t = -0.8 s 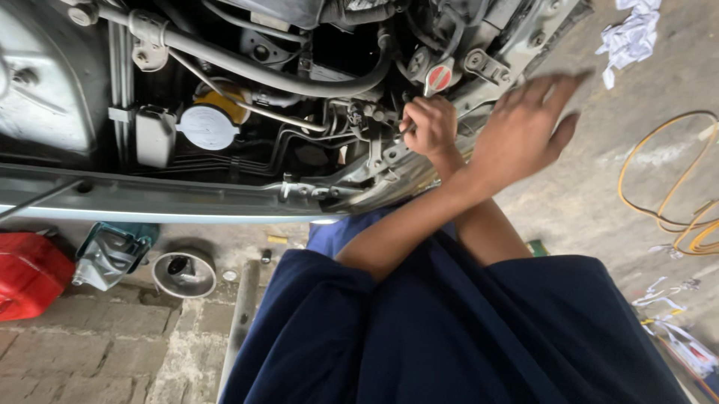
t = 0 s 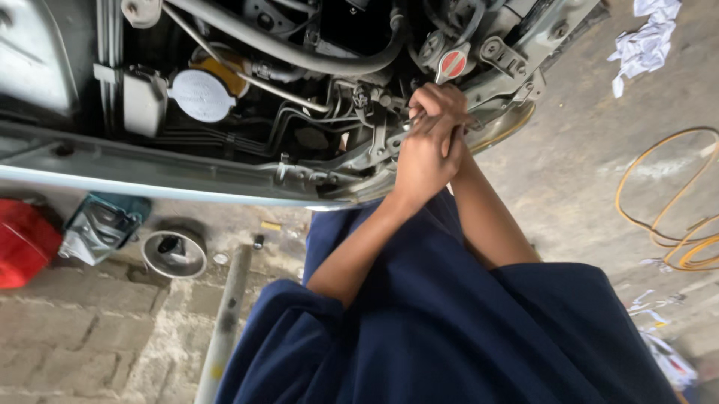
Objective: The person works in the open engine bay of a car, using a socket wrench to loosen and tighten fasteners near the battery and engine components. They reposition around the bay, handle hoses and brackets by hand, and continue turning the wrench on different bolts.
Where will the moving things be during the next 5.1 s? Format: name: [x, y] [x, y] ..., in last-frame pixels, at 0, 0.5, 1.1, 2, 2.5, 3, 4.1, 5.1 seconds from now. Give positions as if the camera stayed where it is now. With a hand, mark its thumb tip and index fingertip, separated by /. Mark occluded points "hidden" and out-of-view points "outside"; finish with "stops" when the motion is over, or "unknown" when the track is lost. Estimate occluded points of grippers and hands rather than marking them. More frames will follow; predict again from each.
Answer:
metal wrench: [433, 121] [430, 137] [431, 141] [433, 141] [434, 134] [573, 58] [519, 31] [510, 0]
left hand: [461, 132]/[468, 121] [457, 140]/[459, 132] [447, 135]/[457, 129] [440, 153]/[451, 136] [427, 171]/[439, 153] [395, 176]/[397, 158] [392, 146]/[382, 131] [376, 116]/[364, 95]
right hand: [411, 113]/[415, 114] [418, 113]/[431, 118] [424, 135]/[437, 124] [433, 135]/[438, 123] [421, 132]/[423, 118] [551, 48]/[543, 55] [519, 2]/outside outside

